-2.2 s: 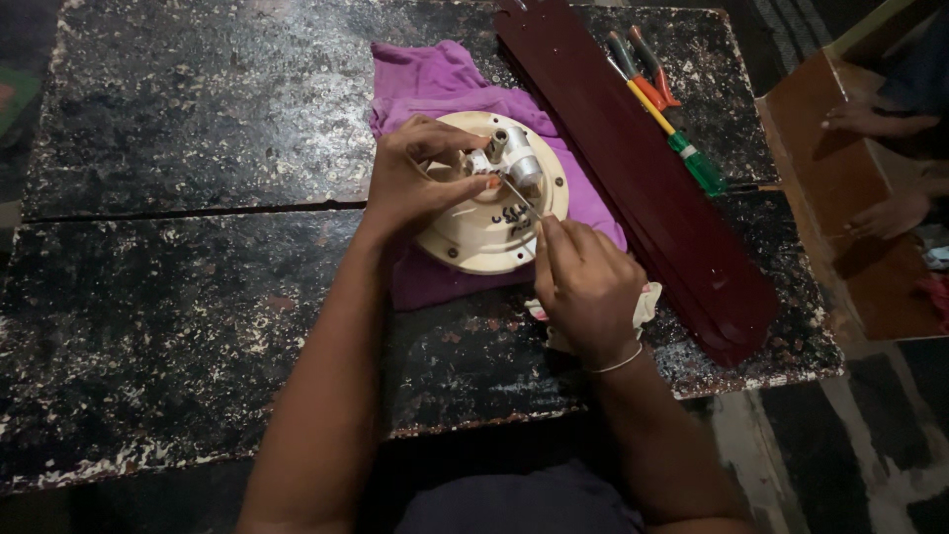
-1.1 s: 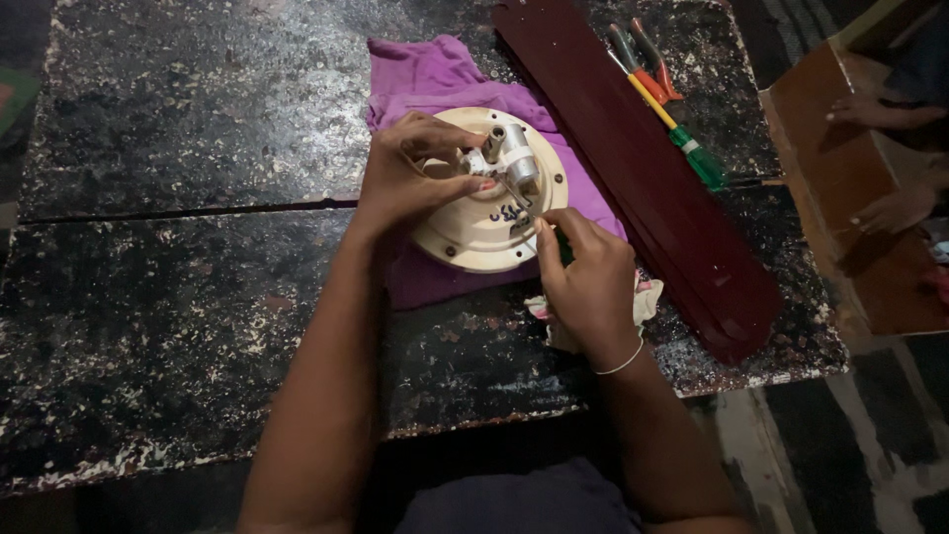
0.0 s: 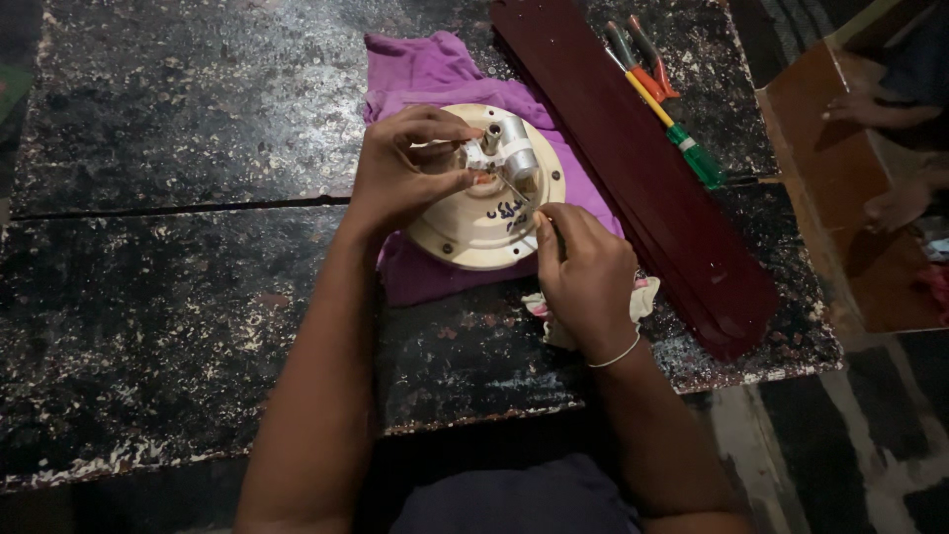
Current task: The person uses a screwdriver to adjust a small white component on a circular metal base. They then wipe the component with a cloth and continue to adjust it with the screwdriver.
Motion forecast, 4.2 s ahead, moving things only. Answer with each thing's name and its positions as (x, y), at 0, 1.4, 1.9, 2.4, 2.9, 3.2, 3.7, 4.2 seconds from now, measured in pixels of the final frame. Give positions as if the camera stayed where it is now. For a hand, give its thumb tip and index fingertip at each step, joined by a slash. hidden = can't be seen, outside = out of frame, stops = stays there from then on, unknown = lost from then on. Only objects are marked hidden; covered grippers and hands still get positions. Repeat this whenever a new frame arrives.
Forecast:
small green-handled screwdriver with bare metal shaft: (538, 212) (528, 201) (526, 206) (580, 196) (542, 169) (532, 164) (537, 168) (541, 171)
right hand: (538, 217)/(540, 212) (532, 225)/(535, 197) (528, 231)/(521, 217) (539, 216)/(559, 213) (505, 184)/(525, 152) (502, 183)/(519, 160) (502, 177)/(516, 161) (497, 178)/(508, 161)

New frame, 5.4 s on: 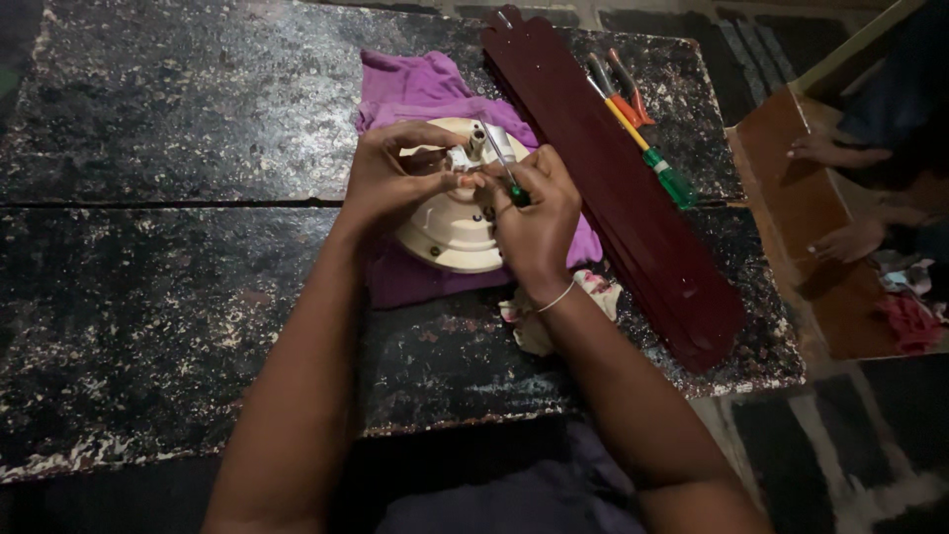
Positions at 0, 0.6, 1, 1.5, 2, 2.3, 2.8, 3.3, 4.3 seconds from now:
small green-handled screwdriver with bare metal shaft: (510, 178) (556, 175) (540, 198) (524, 209) stops
right hand: (482, 182)/(490, 165) (540, 191)/(532, 145) (544, 213)/(541, 193) (529, 230)/(528, 213) stops

